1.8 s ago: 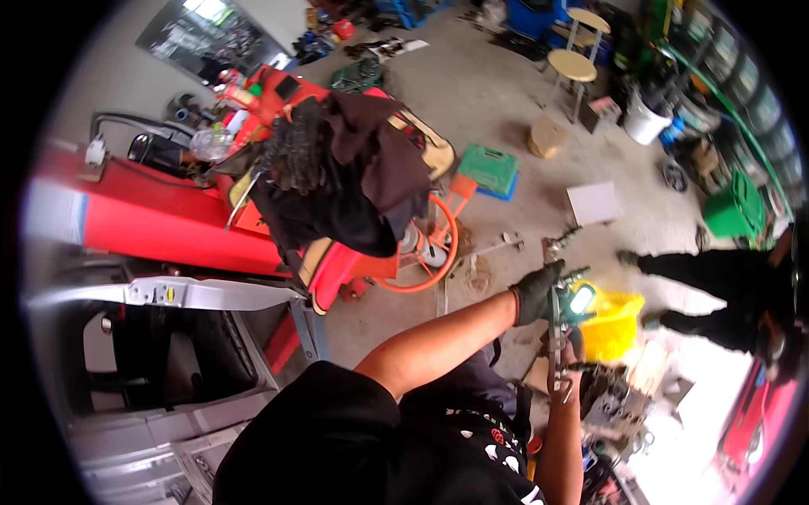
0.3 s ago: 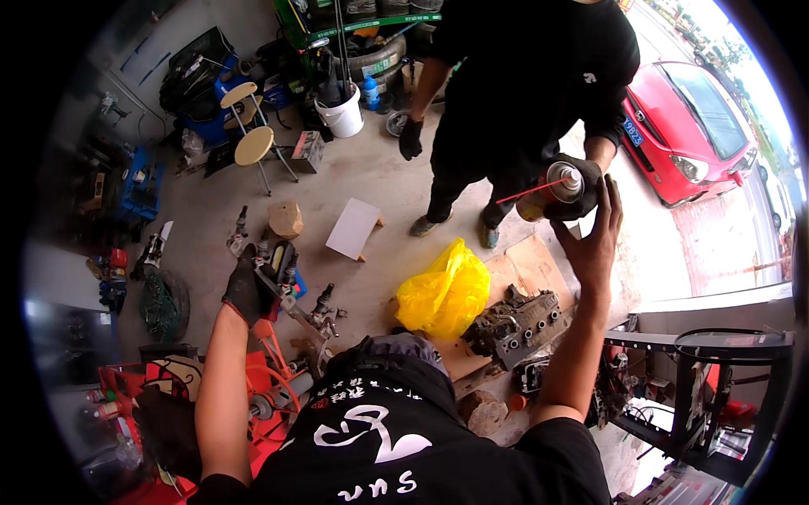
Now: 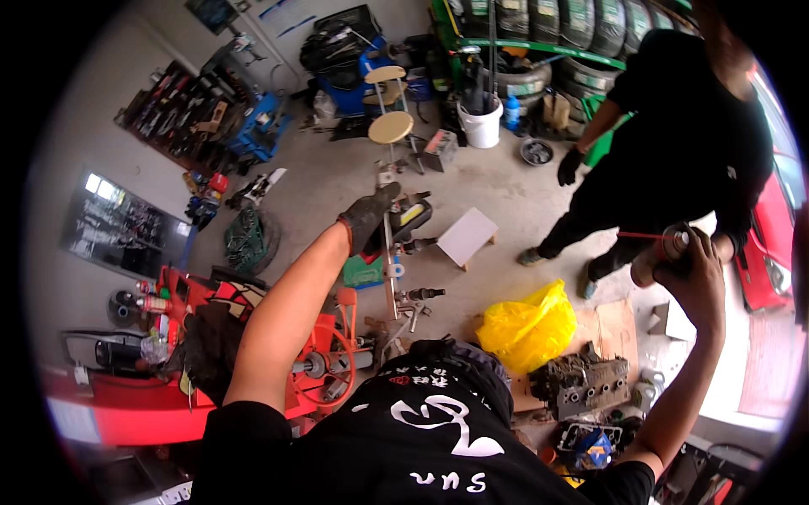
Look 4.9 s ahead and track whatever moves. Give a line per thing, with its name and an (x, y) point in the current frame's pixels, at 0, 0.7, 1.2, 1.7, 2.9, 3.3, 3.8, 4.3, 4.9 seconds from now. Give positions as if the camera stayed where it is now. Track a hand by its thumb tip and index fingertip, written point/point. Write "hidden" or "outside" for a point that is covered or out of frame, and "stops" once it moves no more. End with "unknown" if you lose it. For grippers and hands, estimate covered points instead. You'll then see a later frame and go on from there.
metal fuel rail with four injectors: (391, 252) (363, 249) (433, 218) (543, 256) (500, 355) (491, 350) (493, 356) (493, 358) (492, 391)
black and red handheld work light: (408, 216) (393, 219) (459, 207) (561, 263) (489, 369) (476, 362) (478, 368) (480, 372) hidden
red aerosol spray can with straw: (661, 254) (587, 245) (655, 445) (581, 480) (439, 358) (429, 351) (433, 356) (426, 357) (417, 354)
left hand: (395, 184)/(405, 204) (391, 193)/(383, 212) (461, 184)/(453, 197) (570, 259)/(557, 260) (497, 372)/(495, 366) (482, 367)/(480, 363) (483, 374)/(482, 368) (482, 375)/(485, 371) (470, 402)/(478, 408)
right hand: (668, 275)/(683, 227) (584, 263)/(626, 234) (672, 461)/(687, 435) (593, 489)/(606, 480) (446, 363)/(439, 380) (438, 359)/(432, 373) (441, 364)/(438, 378) (433, 367)/(426, 380) (423, 365)/(410, 378)

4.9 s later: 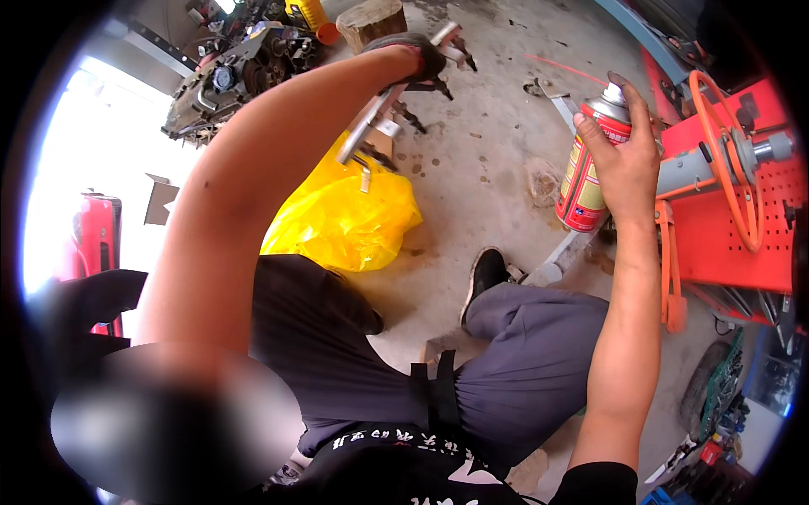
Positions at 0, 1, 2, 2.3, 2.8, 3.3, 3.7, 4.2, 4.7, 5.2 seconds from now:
metal fuel rail with four injectors: (394, 95) (338, 178) (361, 202) (364, 209) (359, 173) (356, 178) (356, 176) (369, 170) (378, 185) (375, 178)
black and red handheld work light: hidden (361, 135) (390, 163) (389, 167) (585, 62) hidden hidden hidden hidden hidden
red aerosol spray can with straw: (592, 164) (487, 204) hidden hidden (475, 214) stops
left hand: (444, 71)/(428, 66) (338, 116)/(355, 150) (389, 201)/(394, 157) (394, 202)/(406, 168) (360, 118)/(387, 134) (361, 117)/(386, 139) (360, 118)/(380, 139) (362, 98)/(393, 122) (393, 136)/(401, 152) (414, 169)/(431, 153)
right hand: (580, 117)/(612, 83) (483, 209)/(506, 183) (386, 216)/(407, 153) (387, 216)/(409, 150) (596, 99)/(587, 86) (775, 181)/(787, 180) unknown

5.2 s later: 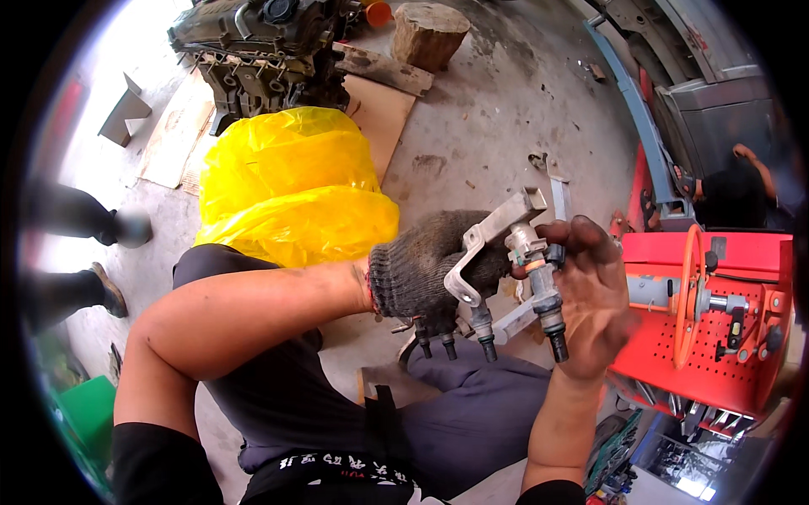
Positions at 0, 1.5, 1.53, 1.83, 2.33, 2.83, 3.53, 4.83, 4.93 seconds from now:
metal fuel rail with four injectors: (470, 271) (497, 234) (501, 233) (502, 222) (395, 255) (358, 299) (363, 302) (360, 291) (354, 289)
left hand: (507, 279)/(509, 256) (494, 245)/(485, 224) (499, 244)/(491, 224) (491, 250)/(489, 220) (403, 266)/(391, 248) (360, 307)/(349, 302) (372, 318)/(359, 303) (350, 294)/(351, 282) (346, 294)/(348, 281)
right hand: (614, 327)/(572, 215) (525, 247)/(556, 252) (527, 242)/(558, 247) (513, 225)/(534, 221) (413, 262)/(416, 260) (375, 315)/(372, 311) (357, 308)/(366, 322) (379, 295)/(376, 295) (378, 297)/(375, 294)

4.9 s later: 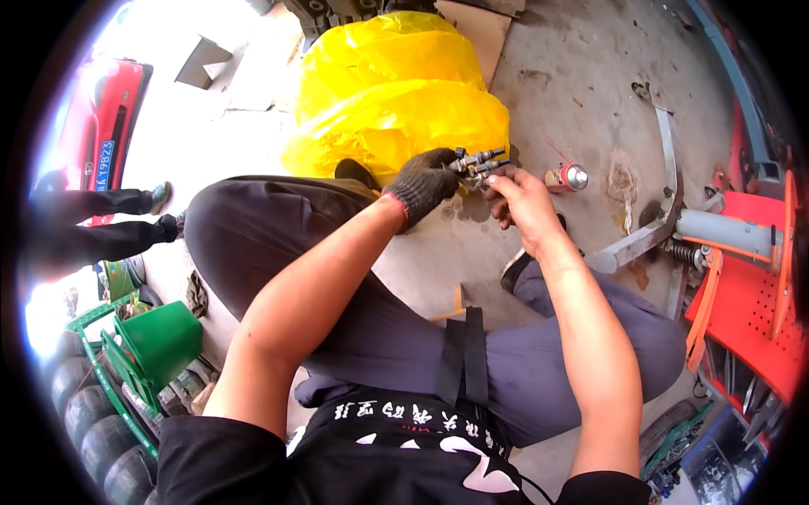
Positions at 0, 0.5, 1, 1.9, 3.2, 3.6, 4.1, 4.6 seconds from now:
metal fuel rail with four injectors: (468, 170) (480, 156) (444, 165) (437, 174) (500, 181) (542, 210) (654, 259) hidden
left hand: (458, 175)/(461, 166) (462, 174)/(464, 155) (431, 178)/(435, 178) (433, 166)/(432, 153) (530, 168)/(521, 166) (554, 188)/(541, 188) (661, 265)/(637, 253) (600, 248)/(567, 228)
right hand: (494, 177)/(491, 178) (504, 175)/(507, 162) (685, 372)/(679, 361) unknown

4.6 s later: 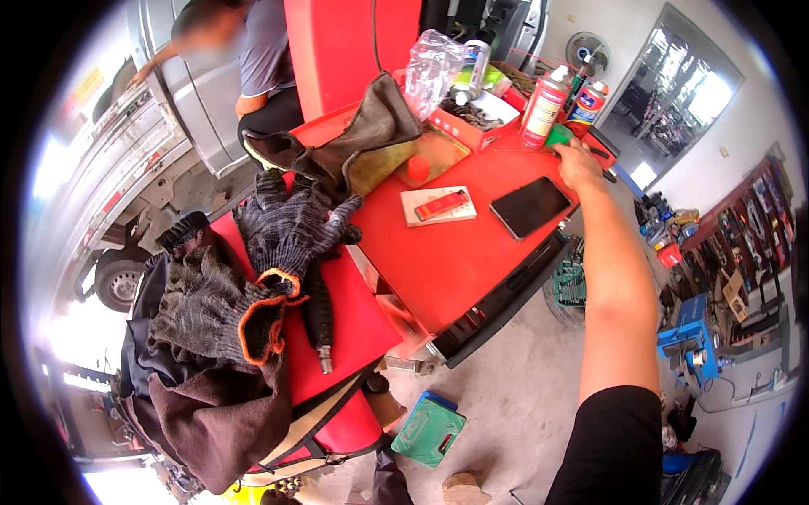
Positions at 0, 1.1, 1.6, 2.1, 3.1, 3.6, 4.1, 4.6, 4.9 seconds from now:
metal fuel rail with four injectors: hidden (250, 466) (252, 483) (255, 493) (298, 465) stops
metal hook pick tool: (599, 169) (266, 461) (259, 488) (267, 493) (301, 482) (304, 487) stops
left hand: (290, 489)/(289, 488) (251, 472)/(249, 466) (246, 482)/(236, 478) (241, 492)/(240, 485) (288, 463)/(287, 460) (287, 464)/(291, 463) (301, 468)/(291, 463) stops
right hand: (576, 164)/(568, 152) (284, 477)/(276, 465) (276, 495)/(266, 485) (284, 499)/(274, 490) (313, 488)/(307, 479) (314, 494)/(308, 484) stops

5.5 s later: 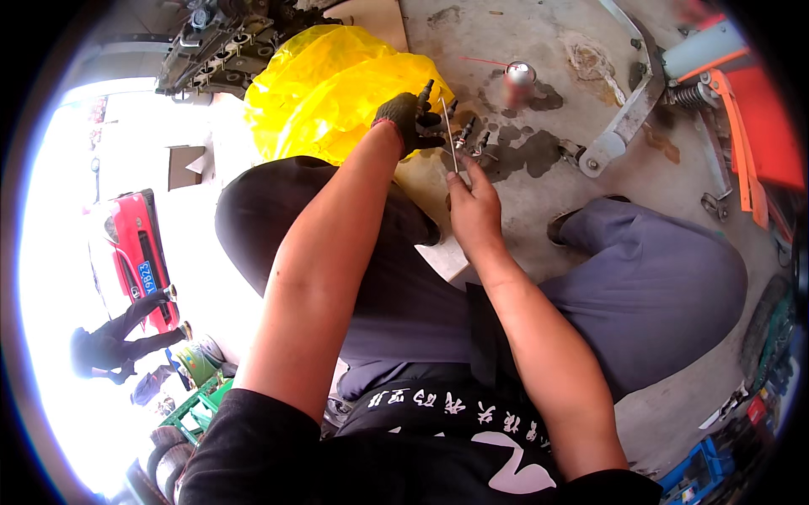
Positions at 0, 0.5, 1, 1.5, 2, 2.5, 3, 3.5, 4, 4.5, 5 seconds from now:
metal fuel rail with four injectors: (451, 136) (455, 140) (453, 140) (444, 129) (461, 121) (461, 117) (462, 117) (474, 121) (451, 107) (452, 98) (444, 112)
metal hook pick tool: (454, 151) (444, 159) (445, 162) (453, 167) (459, 151) (459, 148) (462, 150) (468, 146) (476, 145) (451, 143) (439, 147)
left hand: (440, 138)/(430, 123) (441, 144)/(430, 105) (440, 144)/(427, 123) (434, 138)/(423, 117) (444, 114)/(441, 115) (433, 82)/(446, 96) (437, 82)/(449, 97) (447, 117)/(439, 114) (434, 110)/(425, 101) (446, 105)/(439, 102) (435, 122)/(435, 116)
right hand: (450, 178)/(457, 158) (445, 178)/(445, 161) (447, 181)/(447, 162) (467, 191)/(464, 173) (464, 177)/(466, 157) (465, 179)/(469, 150) (475, 187)/(472, 154) (479, 193)/(471, 160) (480, 178)/(480, 153) (455, 169)/(453, 146) (440, 173)/(442, 147)

